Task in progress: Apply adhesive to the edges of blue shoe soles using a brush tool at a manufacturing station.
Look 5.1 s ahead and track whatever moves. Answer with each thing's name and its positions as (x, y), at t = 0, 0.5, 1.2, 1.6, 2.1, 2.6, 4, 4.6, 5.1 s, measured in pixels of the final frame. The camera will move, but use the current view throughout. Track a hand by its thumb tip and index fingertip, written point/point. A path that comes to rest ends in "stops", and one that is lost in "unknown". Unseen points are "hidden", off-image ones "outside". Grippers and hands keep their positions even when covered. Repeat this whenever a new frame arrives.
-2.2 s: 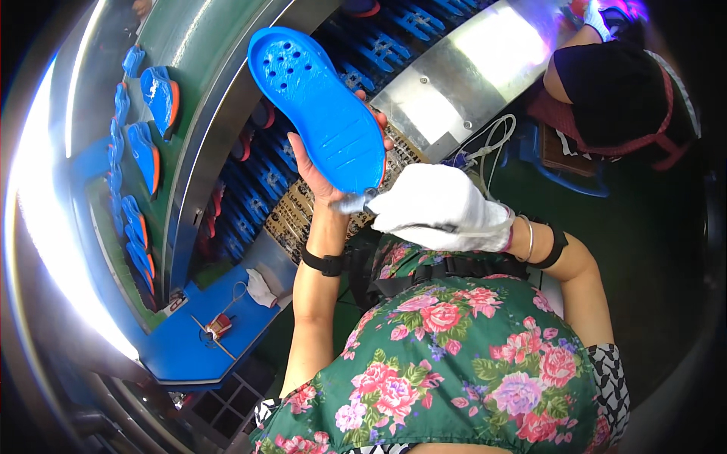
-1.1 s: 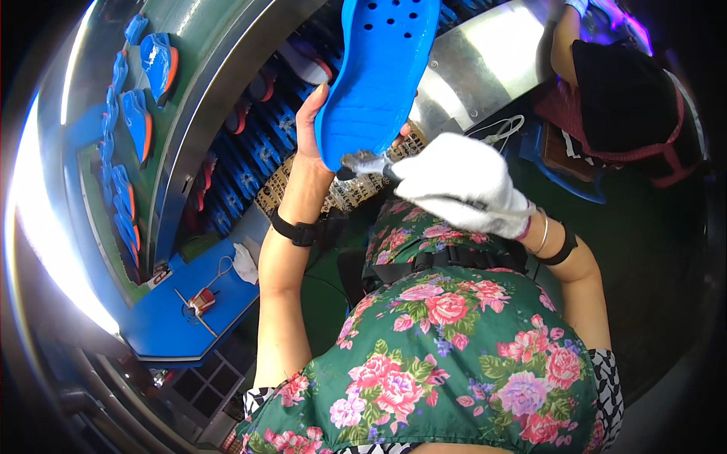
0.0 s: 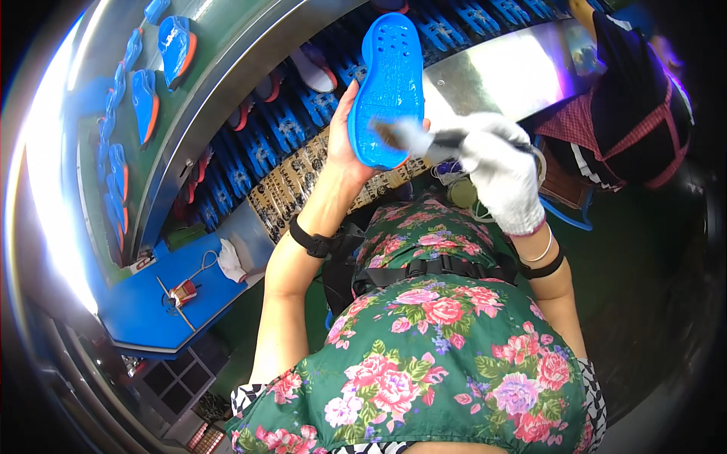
glue brush with black handle: (445, 142) (461, 64) (520, 106) (448, 128) (433, 143) (433, 144) (427, 144) (446, 146) (431, 132)
blue shoe sole with orange trim: (389, 93) (428, 91) (363, 77) outside outside (201, 18) stops
left hand: (345, 82)/(405, 78) (414, 74)/(447, 66) (307, 95)/(381, 65) (193, 41)/(249, 1) (235, 31)/(212, 31) (204, 28)/(198, 12) outside outside outside
right hand: (465, 147)/(457, 131) (479, 89)/(479, 66) (534, 124)/(536, 112) (463, 141)/(462, 130) (448, 149)/(447, 145) (449, 148)/(449, 144) (439, 152)/(439, 143) (462, 156)/(462, 147) (434, 135)/(432, 123)

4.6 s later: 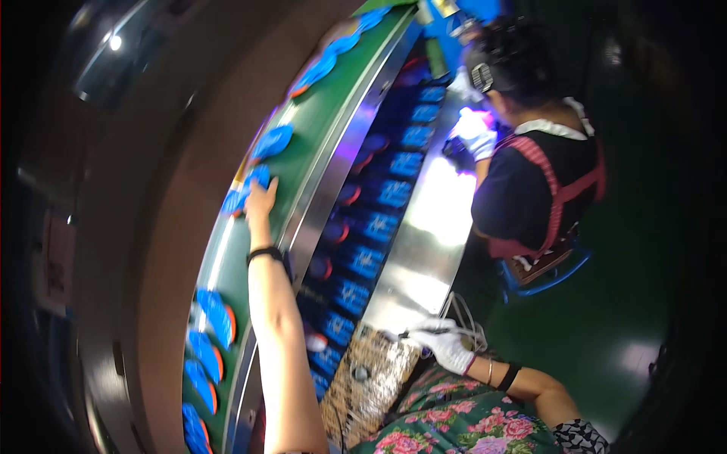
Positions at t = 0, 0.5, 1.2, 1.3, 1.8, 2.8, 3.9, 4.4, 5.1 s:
glue brush with black handle: (409, 335) (396, 334) (384, 355) (381, 361) (366, 357) (345, 363) (359, 375) (366, 387) (373, 389)
blue shoe sole with orange trim: (247, 190) (248, 215) (374, 344) (380, 349) (373, 351) (363, 355) (337, 357) (327, 361) (325, 356)
left hand: (294, 177)/(265, 173) (224, 229)/(233, 222) (368, 359)/(373, 333) (368, 361)/(373, 335) (327, 361)/(348, 328) (328, 374)/(354, 342) (305, 374)/(358, 348) (298, 378)/(343, 349) (288, 368)/(329, 337)
right hand: (422, 333)/(419, 328) (398, 334)/(394, 328) (405, 366)/(390, 351) (402, 367)/(388, 354) (379, 360)/(374, 355) (368, 381)/(354, 372) (377, 388)/(368, 385) (384, 397)/(375, 389) (389, 396)/(383, 393)

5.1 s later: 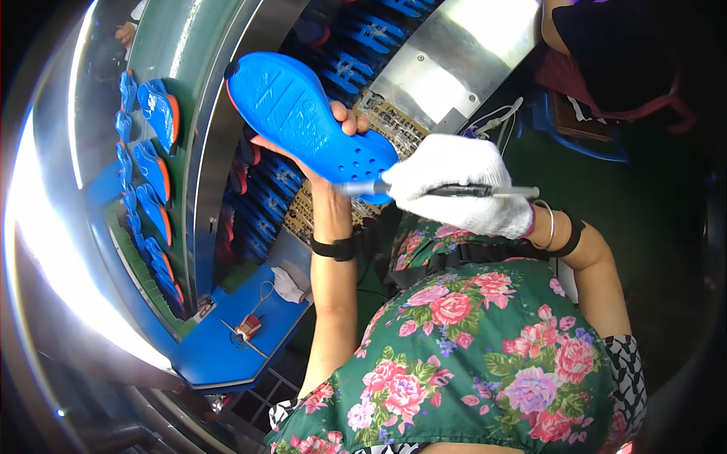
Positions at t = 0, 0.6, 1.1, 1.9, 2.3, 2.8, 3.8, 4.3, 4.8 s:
glue brush with black handle: (386, 187) (391, 221) (406, 165) (406, 139) (372, 74) (388, 90) (389, 128) (386, 181) (389, 156)
blue shoe sole with orange trim: (309, 127) (350, 127) (364, 137) (376, 127) (379, 121) (374, 122) (325, 99) (320, 93) (333, 76)
left hand: (252, 152)/(318, 97) (274, 125)/(376, 97) (317, 116)/(384, 107) (325, 151)/(393, 112) (353, 138)/(391, 112) (357, 140)/(397, 110) (299, 127)/(360, 69) (285, 116)/(356, 66) (289, 101)/(373, 65)
right hand: (410, 206)/(404, 198) (417, 245)/(399, 235) (425, 172)/(416, 161) (431, 155)/(428, 145) (419, 127)/(394, 101) (419, 145)/(404, 122) (414, 166)/(402, 151) (408, 196)/(397, 188) (415, 184)/(405, 168)

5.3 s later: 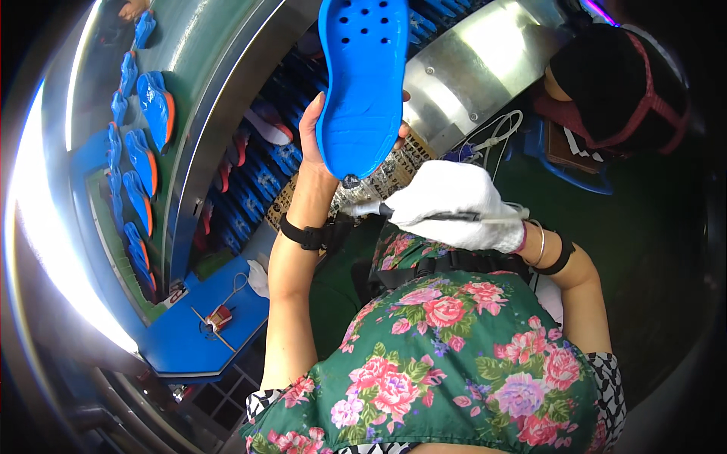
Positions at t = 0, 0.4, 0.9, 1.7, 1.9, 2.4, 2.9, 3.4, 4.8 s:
glue brush with black handle: (389, 210) (418, 62) (451, 112) (432, 141) (434, 136) (409, 132) (368, 112) (317, 103) (333, 181)
blue shoe sole with orange trim: (361, 85) (382, 96) (196, 18) (182, 5) stops
blue shoe sole with orange trim: hidden hidden hidden outside outside (211, 64) (327, 159) (346, 155) (308, 132)
left hand: (306, 93)/(394, 80) (334, 99)/(401, 91) (158, 67)/(224, 0) outside outside (217, 80)/(234, 42) (306, 189)/(331, 144) (287, 163)/(326, 119) (252, 147)/(340, 121)
right hand: (414, 217)/(408, 209) (445, 103)/(433, 88) (472, 122)/(467, 113) (448, 143)/(444, 133) (448, 141)/(443, 132) (422, 132)/(417, 125) (399, 124)/(381, 106) (352, 132)/(338, 113) (364, 193)/(351, 184)

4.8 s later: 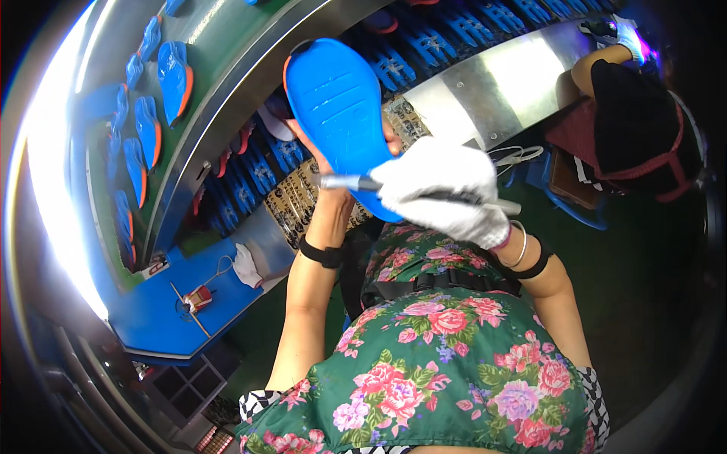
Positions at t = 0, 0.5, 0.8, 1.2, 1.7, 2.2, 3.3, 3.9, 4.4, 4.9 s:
glue brush with black handle: (373, 184) (382, 160) (388, 161) (383, 175) (412, 168) (432, 134) (412, 108) (430, 97) (404, 173) (416, 147)
blue shoe sole with orange trim: (343, 125) (335, 101) (340, 96) (372, 94) (382, 104) (405, 130) (406, 106) (391, 67) (373, 64) (391, 54)
left hand: (280, 127)/(378, 121) (274, 95)/(373, 86) (276, 81)/(376, 73) (293, 63)/(405, 67) (330, 63)/(415, 81) (393, 136)/(412, 129) (379, 125)/(416, 114) (342, 88)/(417, 63) (320, 84)/(408, 59) (316, 82)/(411, 59)
right hand: (400, 202)/(392, 191) (404, 191)/(391, 178) (409, 186)/(406, 171) (410, 206)/(389, 194) (432, 178)/(429, 170) (449, 148)/(445, 134) (437, 151)/(423, 126) (445, 141)/(444, 121) (427, 199)/(421, 181) (435, 171)/(432, 155)

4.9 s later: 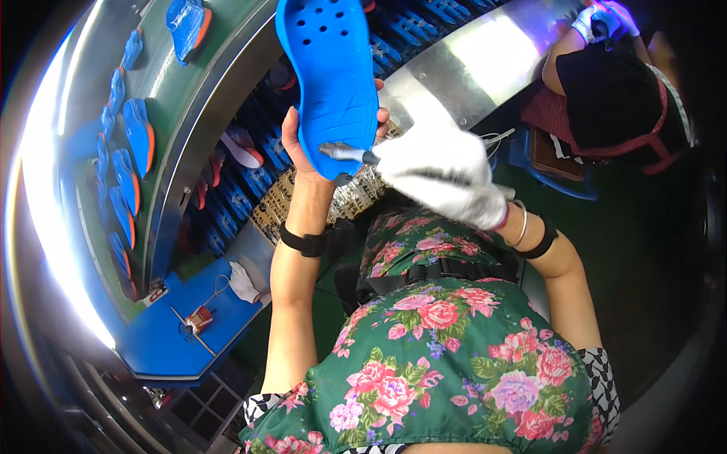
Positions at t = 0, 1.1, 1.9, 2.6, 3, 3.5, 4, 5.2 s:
glue brush with black handle: (373, 159) (422, 65) (444, 119) (433, 127) (434, 132) (421, 128) (422, 125) (345, 110)
blue shoe sole with orange trim: (332, 82) (381, 98) outside outside stops
blue shoe sole with orange trim: hidden hidden hidden hidden hidden hidden outside (356, 160)
left hand: (274, 111)/(362, 71) (332, 101)/(400, 92) (218, 11)/outside unknown
right hand: (394, 178)/(388, 165) (439, 95)/(432, 77) (459, 128)/(458, 120) (445, 129)/(439, 124) (439, 138)/(436, 132) (428, 129)/(422, 122) (425, 128)/(421, 120) (375, 152)/(364, 131)

